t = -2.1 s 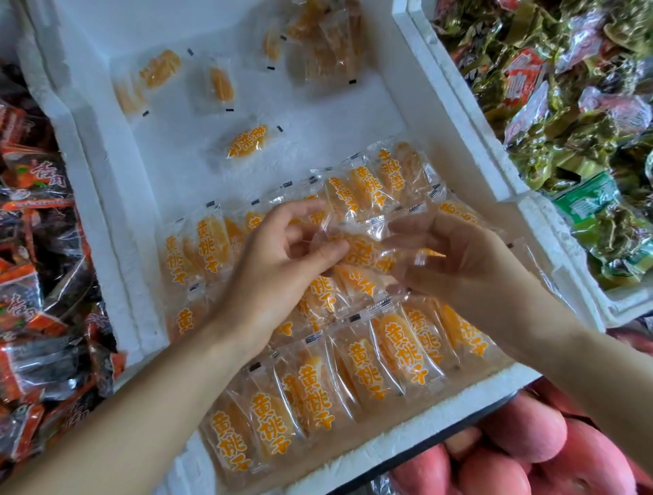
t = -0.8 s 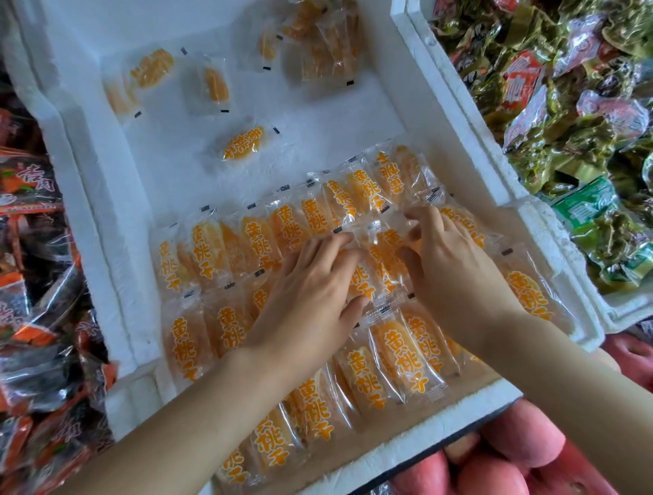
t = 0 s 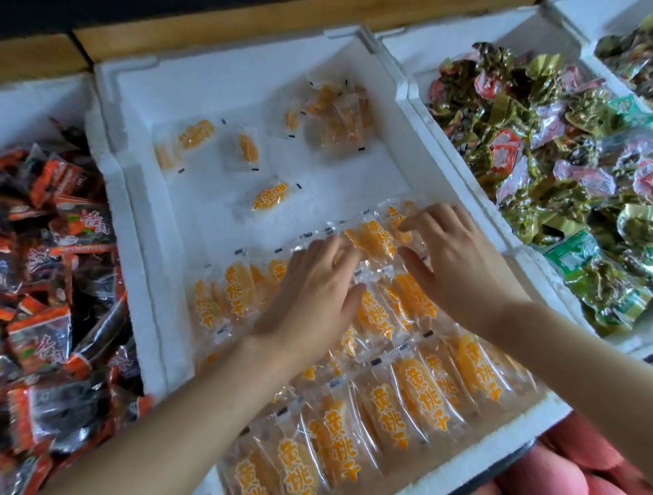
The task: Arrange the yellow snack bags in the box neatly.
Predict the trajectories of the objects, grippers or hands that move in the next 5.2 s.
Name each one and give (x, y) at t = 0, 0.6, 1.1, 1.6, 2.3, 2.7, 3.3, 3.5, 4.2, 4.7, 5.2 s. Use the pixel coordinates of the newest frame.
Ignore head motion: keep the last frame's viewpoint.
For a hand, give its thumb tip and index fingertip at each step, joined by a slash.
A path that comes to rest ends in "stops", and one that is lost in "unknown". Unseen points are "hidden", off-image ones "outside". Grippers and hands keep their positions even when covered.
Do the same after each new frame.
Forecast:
yellow snack bag: (270, 196) (279, 187) (242, 147) (258, 161) (281, 160) (280, 214) (223, 239) (214, 235) (198, 201) (197, 199) (162, 214)
yellow snack bag: (248, 148) (248, 148) (238, 143) (267, 146) (292, 162) (298, 203) (239, 234) (235, 230) (215, 198) (218, 200) (187, 214)
yellow snack bag: (334, 133) (334, 133) (304, 145) (293, 152) (293, 152) (293, 152) (293, 152) (293, 152) (294, 149) (293, 195) (274, 204)
left hand: (355, 276)/(351, 256) (290, 192)/(279, 163) (242, 143)/(231, 134) (263, 171)/(249, 152) (303, 179)/(287, 184) (298, 239)/(297, 223) (264, 230)/(257, 231) (242, 219)/(240, 221) (225, 192)/(218, 190) (225, 191)/(219, 187) (199, 202)/(185, 185)
right hand: (401, 244)/(402, 225) (350, 167)/(359, 126) (312, 154)/(323, 121) (324, 162)/(337, 157) (307, 176)/(296, 194) (299, 200)/(320, 211) (261, 262)/(250, 240) (279, 233)/(254, 217) (284, 189)/(277, 161) (297, 202)/(287, 178) (264, 197)/(263, 204)

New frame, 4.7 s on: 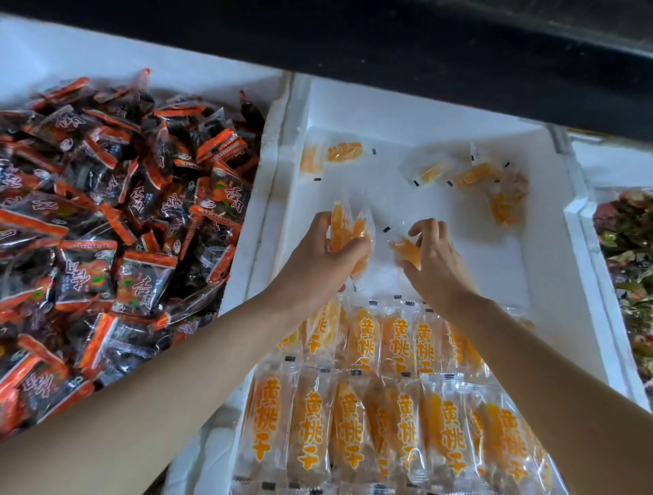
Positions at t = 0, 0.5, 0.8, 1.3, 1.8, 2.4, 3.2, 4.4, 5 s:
yellow snack bag: (340, 228) (316, 236) (292, 268) (285, 295) (297, 319) (363, 319) (345, 327) (328, 434) (373, 353)
yellow snack bag: (360, 240) (341, 250) (321, 278) (312, 308) (326, 333) (398, 357) (420, 300) (419, 355) (454, 364)
yellow snack bag: (407, 250) (399, 262) (387, 319) (357, 329) hidden hidden (399, 329) stops
left hand: (368, 233)/(363, 225) (353, 242)/(348, 218) (337, 274)/(326, 238) (335, 301)/(317, 281) (333, 325)/(323, 317) (385, 332)/(386, 317) (376, 342)/(362, 341) (404, 326)/(406, 325) (442, 338)/(412, 315)
right hand: (407, 259)/(410, 232) (395, 251)/(388, 256) (374, 317)/(361, 329) (366, 316)/(360, 327) (324, 352)/(323, 319) (388, 377)/(391, 354) (426, 290)/(432, 279) (437, 382)/(467, 378) (447, 382)/(459, 360)

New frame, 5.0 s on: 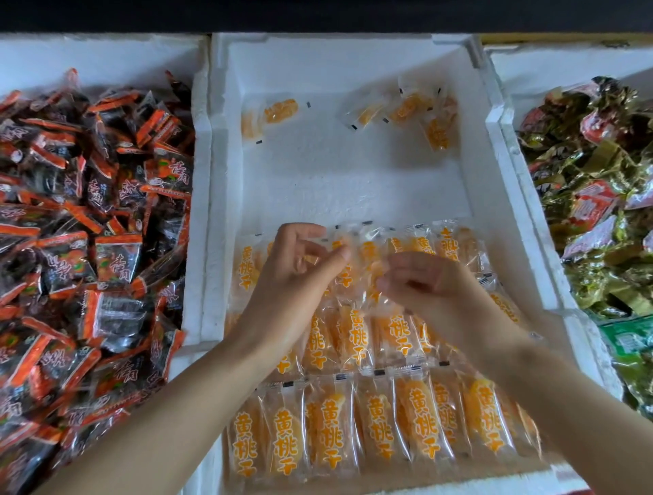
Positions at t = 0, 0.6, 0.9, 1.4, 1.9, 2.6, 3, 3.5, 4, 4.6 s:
yellow snack bag: (311, 270) (322, 292) (328, 274) (401, 265) (403, 249) (395, 255) stops
yellow snack bag: (281, 110) (281, 110) (281, 110) (281, 110) (281, 110) (281, 110) (281, 110) (328, 118) (373, 153) (372, 195)
yellow snack bag: (368, 114) (368, 114) (368, 114) (368, 114) (368, 114) (368, 114) (368, 114) (368, 114) (388, 119) (342, 185)
yellow snack bag: (409, 106) (409, 106) (409, 106) (409, 106) (409, 106) (409, 106) (409, 106) (409, 106) (407, 108) (400, 149)
yellow snack bag: (437, 134) (437, 134) (437, 134) (437, 134) (437, 134) (437, 134) (437, 134) (427, 130) (418, 167) (424, 207)
yellow snack bag: (449, 109) (449, 109) (449, 109) (449, 109) (449, 109) (449, 109) (449, 109) hidden hidden (415, 156)
left hand: (355, 242)/(333, 231) (339, 254)/(319, 242) (329, 226)/(325, 240) (415, 234)/(405, 238) (387, 268)/(389, 214) (396, 239)/(394, 204) (329, 163)/(325, 132) (345, 142)/(341, 110) (395, 132)/(388, 93) (395, 177)/(392, 145)
right hand: (371, 278)/(376, 259) (386, 247)/(394, 237) (386, 251)/(391, 244) (402, 289)/(398, 274) (415, 239)/(420, 230) (417, 216)/(412, 205) (419, 169)/(431, 134) (408, 146)/(422, 110) (399, 149)/(438, 89) (412, 170)/(416, 141)

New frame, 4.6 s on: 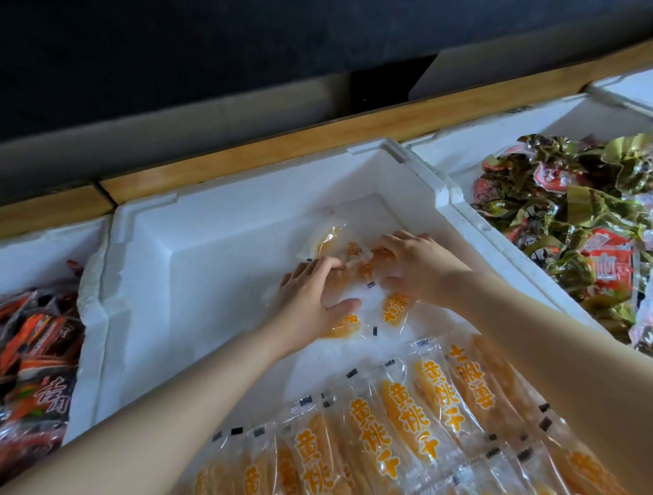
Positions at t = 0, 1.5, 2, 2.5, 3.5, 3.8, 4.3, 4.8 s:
yellow snack bag: (342, 326) hidden (349, 360) stops
yellow snack bag: hidden hidden (353, 487) outside outside outside outside (350, 493)
yellow snack bag: (357, 260) hidden (348, 323) stops
yellow snack bag: (377, 261) (416, 258) outside outside hidden hidden (542, 381) (522, 385)
left hand: (361, 296)/(345, 260) (370, 298)/(339, 258) (438, 491)/(352, 418) outside unknown
right hand: (379, 279)/(372, 246) (390, 286)/(410, 297) (407, 461)/(379, 390) outside unknown

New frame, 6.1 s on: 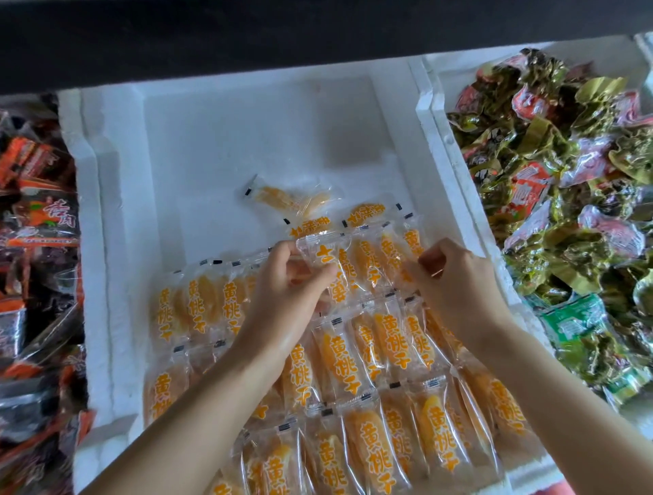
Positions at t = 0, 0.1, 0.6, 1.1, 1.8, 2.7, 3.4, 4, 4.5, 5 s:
yellow snack bag: (310, 228) (310, 228) (310, 228) (310, 228) (310, 228) (310, 228) (310, 228) (306, 221) (303, 216) (350, 192)
yellow snack bag: (329, 267) (335, 266) (353, 240) (366, 237) (368, 259) stops
yellow snack bag: (273, 197) (273, 197) (273, 197) (273, 197) (273, 190) (297, 183) (294, 196) (402, 164) (424, 185) (455, 176)
yellow snack bag: (314, 202) (314, 202) (314, 202) (314, 202) (314, 202) (327, 192) (392, 180) (393, 186) (414, 211) (437, 203)
left hand: (336, 260)/(323, 259) (339, 260)/(330, 259) (357, 240)/(334, 222) (339, 247)/(335, 230) (284, 197)/(271, 177) (303, 162)/(296, 171) (297, 200)/(296, 174) (397, 131)/(396, 136) (312, 220)/(298, 207) (346, 220)/(349, 171)
right hand: (408, 255)/(418, 260) (408, 254)/(418, 262) (378, 250)/(387, 238) (364, 220)/(376, 195) (374, 210)/(368, 185) (336, 185)/(353, 167) (401, 154)/(391, 169) (370, 177)/(370, 177) (397, 188)/(426, 194) (423, 177)/(436, 181)

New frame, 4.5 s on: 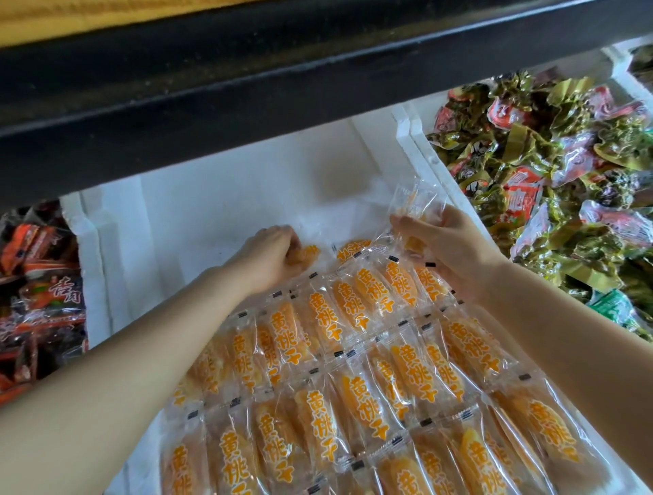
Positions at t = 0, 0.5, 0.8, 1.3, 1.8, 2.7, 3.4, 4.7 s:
yellow snack bag: (303, 255) (348, 223) (350, 191) (348, 204) (298, 222) outside outside outside
yellow snack bag: (416, 209) (447, 195) (451, 191) (443, 201) (420, 235) (288, 470) outside outside
yellow snack bag: (412, 235) (436, 221) (440, 218) (434, 232) (411, 271) outside outside outside
yellow snack bag: (353, 250) (353, 250) (363, 209) (351, 208) (328, 240) outside outside hidden
left hand: (312, 257)/(297, 247) (346, 252)/(342, 204) (363, 218)/(340, 173) (343, 218)/(327, 212) (329, 235)/(334, 244) (286, 432)/(273, 404) outside outside
right hand: (391, 216)/(421, 217) (414, 201)/(428, 202) (418, 199)/(433, 198) (408, 214)/(421, 210) (379, 246)/(390, 241) (296, 460)/(265, 445) outside outside

